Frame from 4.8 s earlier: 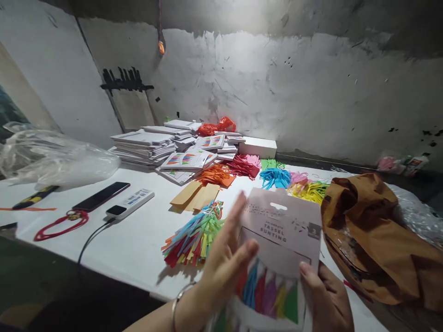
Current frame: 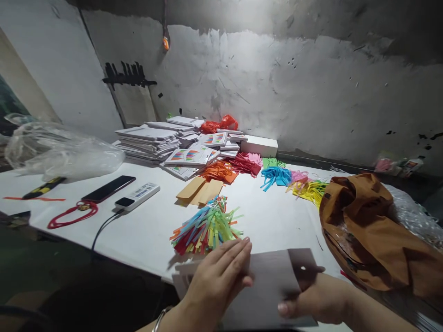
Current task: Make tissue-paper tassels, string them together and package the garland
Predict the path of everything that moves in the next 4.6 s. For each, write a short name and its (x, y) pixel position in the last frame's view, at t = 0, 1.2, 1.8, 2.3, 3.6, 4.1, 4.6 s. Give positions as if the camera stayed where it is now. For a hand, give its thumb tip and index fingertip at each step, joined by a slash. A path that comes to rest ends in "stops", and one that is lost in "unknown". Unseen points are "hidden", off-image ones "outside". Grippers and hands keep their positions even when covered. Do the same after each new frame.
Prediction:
white tassel bunting package: (258, 288) (265, 284) (255, 287) (256, 284) (264, 278) (262, 274) (262, 281)
left hand: (257, 301)/(255, 244) (238, 257)/(243, 255) (227, 256)/(220, 252) (230, 258)/(221, 265) (235, 266)/(232, 276) (237, 260)/(235, 268) (237, 253)/(240, 261)
right hand: (282, 318)/(272, 311) (288, 275)/(281, 275) (280, 279)/(290, 273) (287, 279)/(289, 286) unknown

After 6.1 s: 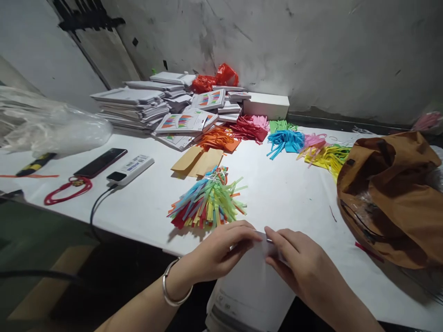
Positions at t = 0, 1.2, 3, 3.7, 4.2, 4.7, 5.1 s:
white tassel bunting package: (253, 288) (251, 295) hidden (70, 264) (106, 277) (145, 280) (148, 290)
folded tan sticker backing sheet: (197, 162) (197, 162) (200, 170) (183, 182) (204, 218) (230, 237) (235, 244)
left hand: (250, 245)/(264, 244) (257, 246)/(270, 237) (122, 204)/(131, 220) (83, 206)/(105, 188) (145, 205)/(158, 212) (190, 219)/(198, 206) (197, 223)/(207, 221)
right hand: (274, 255)/(267, 231) (276, 248)/(278, 249) (164, 170)/(163, 160) (187, 150)/(195, 160) (214, 209)/(222, 184) (256, 220)/(254, 212) (262, 234)/(261, 215)

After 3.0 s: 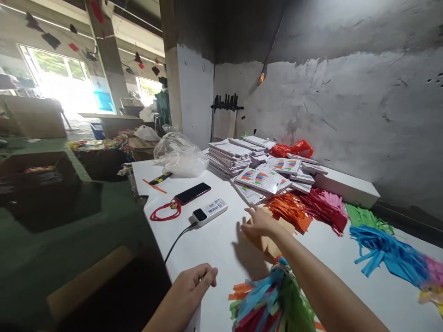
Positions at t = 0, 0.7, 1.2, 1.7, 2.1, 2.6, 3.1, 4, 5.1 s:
folded tan sticker backing sheet: (269, 238) (280, 273) outside outside outside outside outside hidden hidden
left hand: (217, 268)/(211, 291) (216, 279)/(219, 246) (266, 317)/(259, 319) outside outside outside outside outside outside
right hand: (242, 225)/(243, 213) (331, 261)/(322, 266) outside/(341, 316) outside unknown

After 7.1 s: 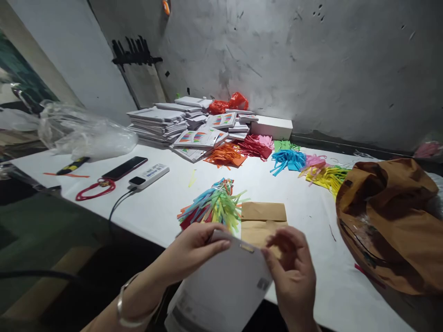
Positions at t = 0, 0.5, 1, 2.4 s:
white tassel bunting package: (221, 290) (228, 285) (227, 283) (165, 207)
left hand: (232, 245)/(231, 248) (236, 227)/(238, 229) (237, 228)/(240, 232) unknown
right hand: (273, 248)/(283, 231) (248, 246)/(249, 251) (253, 245)/(250, 246) (200, 231)/(190, 234)

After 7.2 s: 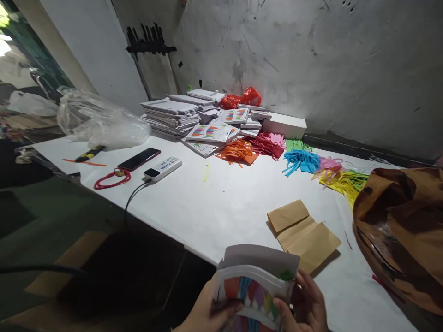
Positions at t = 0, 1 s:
white tassel bunting package: (255, 295) (271, 296)
left hand: (237, 299)/(238, 278) (250, 257)/(246, 262)

